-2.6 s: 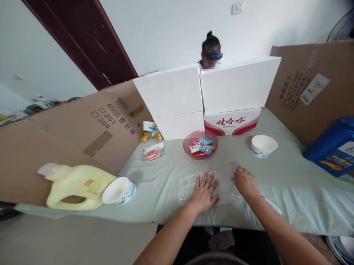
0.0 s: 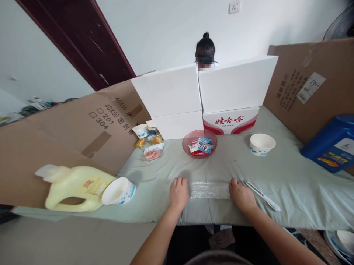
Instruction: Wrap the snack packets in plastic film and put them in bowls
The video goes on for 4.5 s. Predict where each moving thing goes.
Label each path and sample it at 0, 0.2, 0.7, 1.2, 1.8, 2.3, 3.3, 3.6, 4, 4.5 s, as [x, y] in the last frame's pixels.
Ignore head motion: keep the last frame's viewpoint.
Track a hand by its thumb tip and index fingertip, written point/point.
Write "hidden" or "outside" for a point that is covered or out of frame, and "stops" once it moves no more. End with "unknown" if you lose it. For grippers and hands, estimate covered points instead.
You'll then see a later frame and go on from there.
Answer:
clear plastic film sheet: [210, 190] [213, 190] [211, 191] [211, 191] [222, 203] [216, 191] [217, 190] [216, 191] [211, 184] [209, 179]
left hand: [188, 185]/[189, 183] [214, 197]/[214, 184] [217, 204]/[213, 184] [181, 192]/[177, 183] [232, 224]/[235, 221] [212, 185]/[212, 187] [212, 186]/[215, 184] [216, 191]/[219, 182] [207, 187]/[212, 171] [206, 183]/[210, 176]
right hand: [233, 185]/[233, 186] [233, 185]/[234, 186] [216, 201]/[214, 184] [233, 192]/[228, 184] [235, 199]/[229, 196] [227, 204]/[222, 202] [221, 212]/[215, 205] [221, 207]/[216, 206] [214, 180]/[212, 182] [213, 174]/[213, 175]

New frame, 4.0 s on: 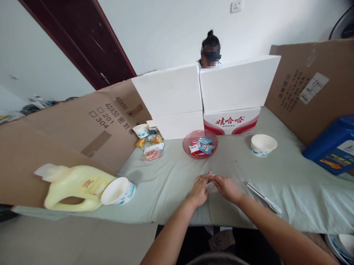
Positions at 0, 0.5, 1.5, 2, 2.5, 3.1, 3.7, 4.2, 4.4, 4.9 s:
clear plastic film sheet: [153, 154] [153, 154] [153, 154] [153, 154] [153, 154] [160, 157] [210, 192] [216, 201] [213, 194] [210, 197]
pink snack packets: [153, 155] [153, 155] [153, 155] [153, 155] [153, 155] [160, 157] [208, 194] [214, 201] [212, 196] [210, 199]
white utility knife: [264, 198] [264, 198] [264, 198] [264, 198] [264, 198] [257, 194] [263, 197] [264, 197] [264, 197] [226, 200]
left hand: [207, 188]/[213, 172] [206, 184]/[210, 177] [203, 182]/[206, 181] [205, 183]/[208, 183] [197, 177]/[200, 174] [167, 160]/[165, 152] [199, 187]/[201, 183] [219, 217]/[218, 196] [216, 207]/[217, 202] [205, 196]/[201, 188]
right hand: [214, 181]/[212, 183] [213, 175]/[213, 175] [219, 178]/[216, 180] [257, 138]/[258, 136] [259, 138]/[261, 143] [262, 201]/[258, 194] [261, 199]/[259, 193] [261, 199]/[259, 193] [262, 199]/[259, 192] [226, 201]/[220, 195]

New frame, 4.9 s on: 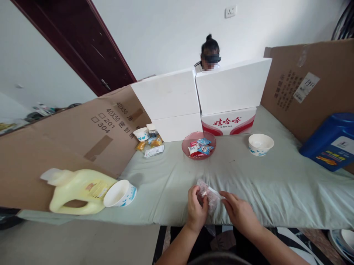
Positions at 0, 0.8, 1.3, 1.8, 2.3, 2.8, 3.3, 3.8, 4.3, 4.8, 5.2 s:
clear plastic film sheet: [209, 196] [205, 194] [209, 195] [209, 196] [207, 197] [218, 205] [211, 185] [211, 185] [211, 185] [206, 194] [207, 198]
pink snack packets: [209, 198] [208, 196] [208, 196] [208, 196] [208, 196] [212, 197] [208, 185] [200, 187] [199, 138] stops
white utility knife: [224, 198] [260, 195] [263, 196] stops
left hand: [204, 195]/[200, 187] [187, 195]/[187, 194] [193, 195]/[194, 183] [196, 198]/[199, 191] [207, 231]/[210, 231] [211, 207]/[212, 186] [205, 184]/[210, 172] [199, 194]/[202, 179] [201, 145]/[199, 133] [193, 222]/[194, 220] [202, 208]/[202, 207]
right hand: [224, 200]/[219, 194] [254, 195]/[252, 191] [231, 200]/[225, 189] [226, 193]/[223, 190] [229, 190]/[224, 186] [231, 195]/[221, 189] [229, 196]/[221, 191] [229, 195]/[221, 191] [229, 195]/[221, 191] [229, 199]/[224, 193] [213, 196]/[208, 184]

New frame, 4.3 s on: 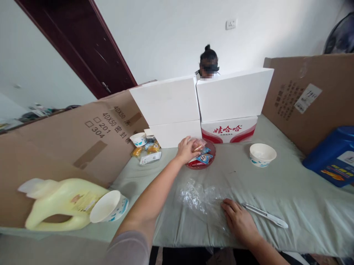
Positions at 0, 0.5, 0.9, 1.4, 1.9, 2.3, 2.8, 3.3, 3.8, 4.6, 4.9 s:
clear plastic film sheet: [206, 202] [205, 216] [206, 221] [209, 218] [215, 209] [213, 212] [217, 214] [215, 213] [206, 218] [210, 210] [209, 208]
left hand: [200, 154]/[199, 142] [190, 243]/[191, 241] [199, 226]/[200, 225] [192, 230]/[194, 229] [193, 209]/[191, 202] [189, 203]/[190, 194] [225, 232]/[224, 205] [213, 228]/[208, 199] [179, 232]/[185, 225] [179, 206]/[183, 205] [180, 203]/[182, 201]
right hand: [229, 211]/[221, 206] [229, 216]/[224, 208] [212, 212]/[207, 198] outside/[221, 242] [242, 211]/[243, 217] [241, 204]/[240, 196] [242, 202]/[241, 195] [221, 221]/[220, 199] [231, 235]/[225, 213] [240, 215]/[239, 213] [240, 226]/[236, 211]

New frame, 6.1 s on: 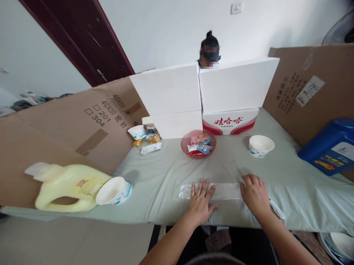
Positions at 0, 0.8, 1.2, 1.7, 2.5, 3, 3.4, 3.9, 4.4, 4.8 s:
clear plastic film sheet: [216, 191] [216, 191] [217, 198] [217, 203] [214, 197] [214, 197] [213, 200] [210, 193] [208, 192] [212, 190]
left hand: [215, 205]/[215, 186] [183, 196]/[179, 185] [242, 233]/[240, 211] [227, 223]/[231, 224] [207, 187]/[205, 180] [211, 192]/[213, 185] [212, 204]/[214, 205] [201, 199]/[203, 183] [205, 198]/[208, 197] [205, 198]/[207, 196]
right hand: [238, 183]/[239, 179] [238, 194]/[233, 188] [244, 207]/[240, 208] [232, 209]/[222, 204] [226, 207]/[220, 203] [217, 223]/[211, 217] [218, 226]/[211, 220] [215, 192]/[213, 193] [211, 185]/[211, 187] [219, 178]/[218, 179]

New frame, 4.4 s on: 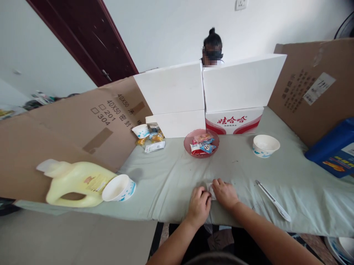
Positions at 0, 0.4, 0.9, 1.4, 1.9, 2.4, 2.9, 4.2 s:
clear plastic film sheet: [211, 191] [215, 190] [219, 186] hidden hidden hidden hidden hidden
white utility knife: [274, 201] [274, 201] [274, 201] [274, 201] [274, 201] [270, 197] [267, 193] [254, 202]
white wrapped snack packet: [155, 147] [155, 147] [155, 147] [155, 147] [155, 147] [156, 145] [167, 157] [211, 193]
left hand: [209, 197]/[212, 196] [208, 197]/[210, 195] [207, 197]/[209, 189] [208, 197]/[210, 193] [195, 184]/[197, 178] [160, 151]/[154, 142] [169, 162]/[169, 155] [214, 214]/[217, 199]
right hand: [215, 185]/[215, 187] [223, 178]/[222, 179] [223, 181]/[216, 179] [260, 144]/[262, 141] [259, 144]/[260, 144] unknown

